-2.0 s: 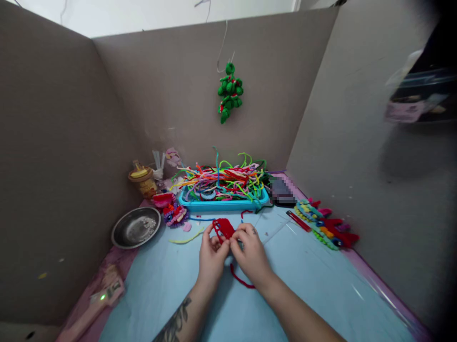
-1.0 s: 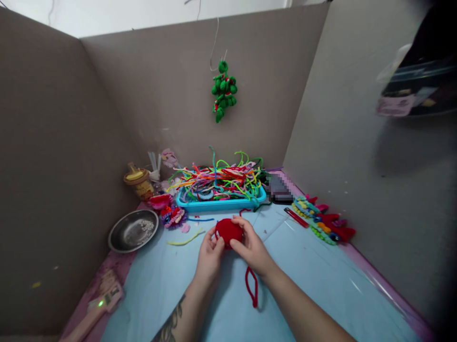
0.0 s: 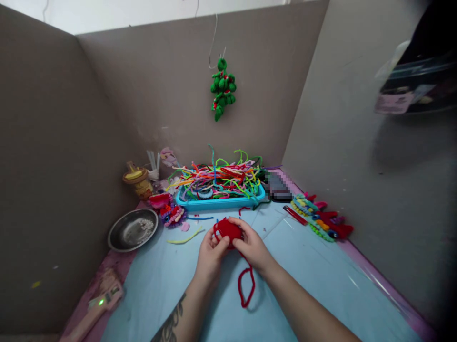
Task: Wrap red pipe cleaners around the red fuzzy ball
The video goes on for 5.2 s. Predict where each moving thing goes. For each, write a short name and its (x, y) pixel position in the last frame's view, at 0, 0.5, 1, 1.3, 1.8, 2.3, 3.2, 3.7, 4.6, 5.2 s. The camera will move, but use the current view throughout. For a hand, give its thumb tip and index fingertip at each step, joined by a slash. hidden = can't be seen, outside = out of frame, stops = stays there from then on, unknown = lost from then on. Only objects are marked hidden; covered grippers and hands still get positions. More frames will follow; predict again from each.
red woven pipe cleaner ball with tail: (228, 232) (227, 231) (227, 230) (223, 232) (221, 231) (221, 230) (220, 229) (216, 225) (219, 227) (220, 229)
left hand: (229, 236)/(223, 226) (230, 237)/(222, 225) (229, 238)/(220, 225) (228, 237)/(220, 225) (226, 235)/(217, 223) (227, 236)/(218, 223) (225, 234)/(215, 224) (215, 230)/(206, 224) (218, 229)/(210, 223) (217, 230)/(215, 222)
right hand: (235, 241)/(229, 221) (234, 240)/(229, 220) (233, 237)/(228, 220) (233, 239)/(226, 223) (233, 237)/(224, 226) (233, 236)/(225, 228) (233, 234)/(225, 229) (227, 245)/(227, 246) (235, 233)/(232, 236) (235, 232)/(234, 236)

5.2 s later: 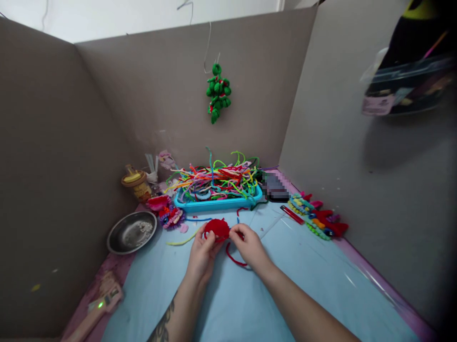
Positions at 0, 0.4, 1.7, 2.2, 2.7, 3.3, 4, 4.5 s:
red woven pipe cleaner ball with tail: (217, 230) (215, 230) (218, 225) (218, 226) (217, 226) (217, 226) (192, 219) (206, 223)
left hand: (215, 231)/(213, 223) (215, 233)/(204, 219) (224, 236)/(223, 233) (223, 236)/(220, 231) (220, 234)/(219, 230) (223, 236)/(221, 230) (193, 225)/(189, 224) (206, 229)/(205, 223)
right hand: (232, 232)/(231, 236) (228, 231)/(229, 234) (229, 236)/(228, 240) (230, 236)/(228, 240) (228, 236)/(227, 240) (228, 236)/(229, 241) (226, 251)/(224, 251) (231, 229)/(231, 234)

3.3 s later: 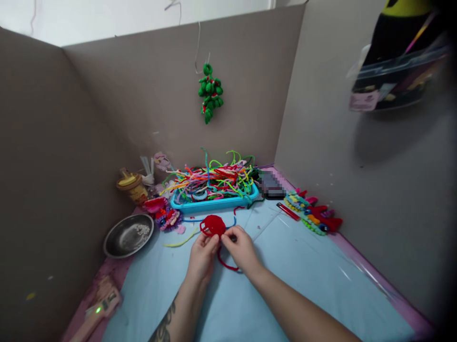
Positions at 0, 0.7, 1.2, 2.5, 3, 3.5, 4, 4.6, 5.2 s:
red woven pipe cleaner ball with tail: (213, 226) (188, 219) (202, 223) (221, 231) (225, 233) (213, 226) (205, 222) (217, 226) (222, 229)
left hand: (219, 235)/(217, 230) (190, 226)/(185, 224) (202, 229)/(201, 223) (216, 241)/(219, 233) (219, 242)/(217, 229) (206, 239)/(203, 218) (199, 234)/(195, 217) (213, 238)/(204, 220) (218, 240)/(211, 221)
right hand: (224, 235)/(225, 240) (223, 250)/(220, 250) (227, 228)/(227, 233) (221, 239)/(222, 234) (222, 242)/(220, 233) (229, 225)/(232, 230) (247, 215)/(251, 218) (223, 235)/(221, 232) (219, 236)/(221, 228)

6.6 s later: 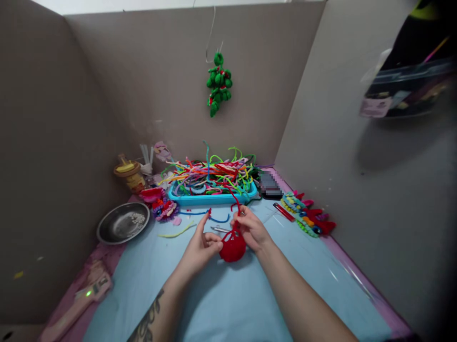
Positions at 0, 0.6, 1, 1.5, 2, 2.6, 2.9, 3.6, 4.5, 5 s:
red woven pipe cleaner ball with tail: (233, 247) (232, 258) (235, 269) (234, 263) (234, 264) (231, 258) (230, 260) (227, 255) (202, 218) (209, 220)
left hand: (224, 243)/(207, 215) (218, 253)/(215, 219) (223, 262)/(223, 225) (221, 258)/(223, 227) (222, 258)/(224, 228) (219, 251)/(221, 240) (220, 251)/(220, 240) (219, 247)/(219, 239) (199, 226)/(197, 219) (203, 226)/(199, 216)
right hand: (237, 220)/(242, 213) (230, 237)/(226, 234) (232, 252)/(229, 248) (228, 248)/(227, 246) (232, 247)/(234, 248) (239, 219)/(229, 244) (246, 255)/(228, 247) (226, 236)/(228, 232) (227, 301)/(236, 292) (279, 276)/(267, 269)

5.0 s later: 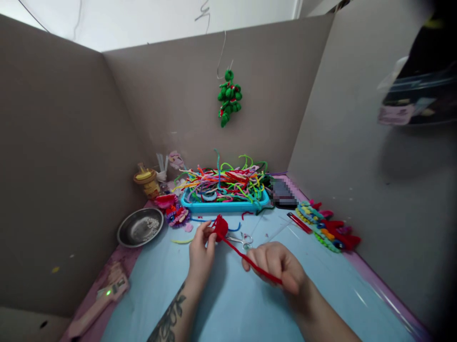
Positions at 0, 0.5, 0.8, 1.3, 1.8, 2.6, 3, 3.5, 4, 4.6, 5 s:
red woven pipe cleaner ball with tail: (221, 227) (225, 230) (231, 230) (228, 231) (224, 233) (219, 233) (220, 233) (226, 232) (223, 233) (224, 231) (224, 229)
left hand: (214, 233)/(210, 223) (220, 236)/(213, 225) (230, 242)/(223, 232) (226, 238)/(218, 233) (222, 236)/(214, 231) (213, 230)/(207, 230) (214, 230)/(206, 230) (224, 236)/(217, 227) (221, 233)/(210, 226) (227, 240)/(212, 222) (226, 239)/(213, 229)
right hand: (294, 290)/(281, 282) (234, 240)/(230, 234) (231, 243)/(223, 241) (230, 247)/(227, 248) (228, 250)/(222, 254) (232, 239)/(230, 242) (226, 251)/(227, 247) (232, 242)/(233, 246) (228, 246)/(229, 250) (230, 243)/(232, 247) (230, 241)/(232, 247)

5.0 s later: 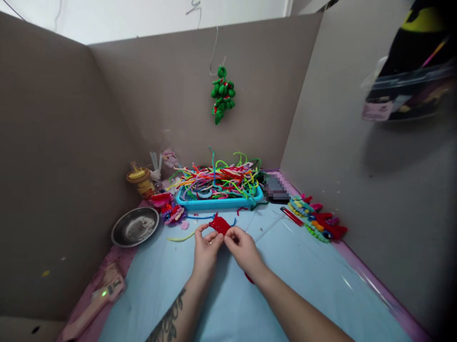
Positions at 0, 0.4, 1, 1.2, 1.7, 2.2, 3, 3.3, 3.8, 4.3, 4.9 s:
red woven pipe cleaner ball with tail: (220, 225) (219, 225) (202, 220) (194, 217) (198, 219) (208, 222) (214, 222) (213, 222) (216, 224) (217, 226) (224, 223)
left hand: (222, 234)/(209, 226) (225, 235)/(225, 235) (201, 223)/(199, 222) (191, 223)/(188, 221) (196, 224)/(192, 221) (207, 226)/(205, 221) (215, 229)/(215, 226) (215, 230)/(215, 228) (221, 230)/(220, 225) (224, 234)/(222, 226) (224, 234)/(221, 227)
right hand: (226, 236)/(228, 242) (227, 237)/(227, 240) (224, 244)/(220, 242) (228, 243)/(224, 248) (241, 220)/(243, 225) (245, 219)/(240, 213) (238, 224)/(241, 219) (231, 231)/(233, 230) (228, 234)/(228, 237) (228, 235)/(228, 237) (227, 234)/(235, 239)

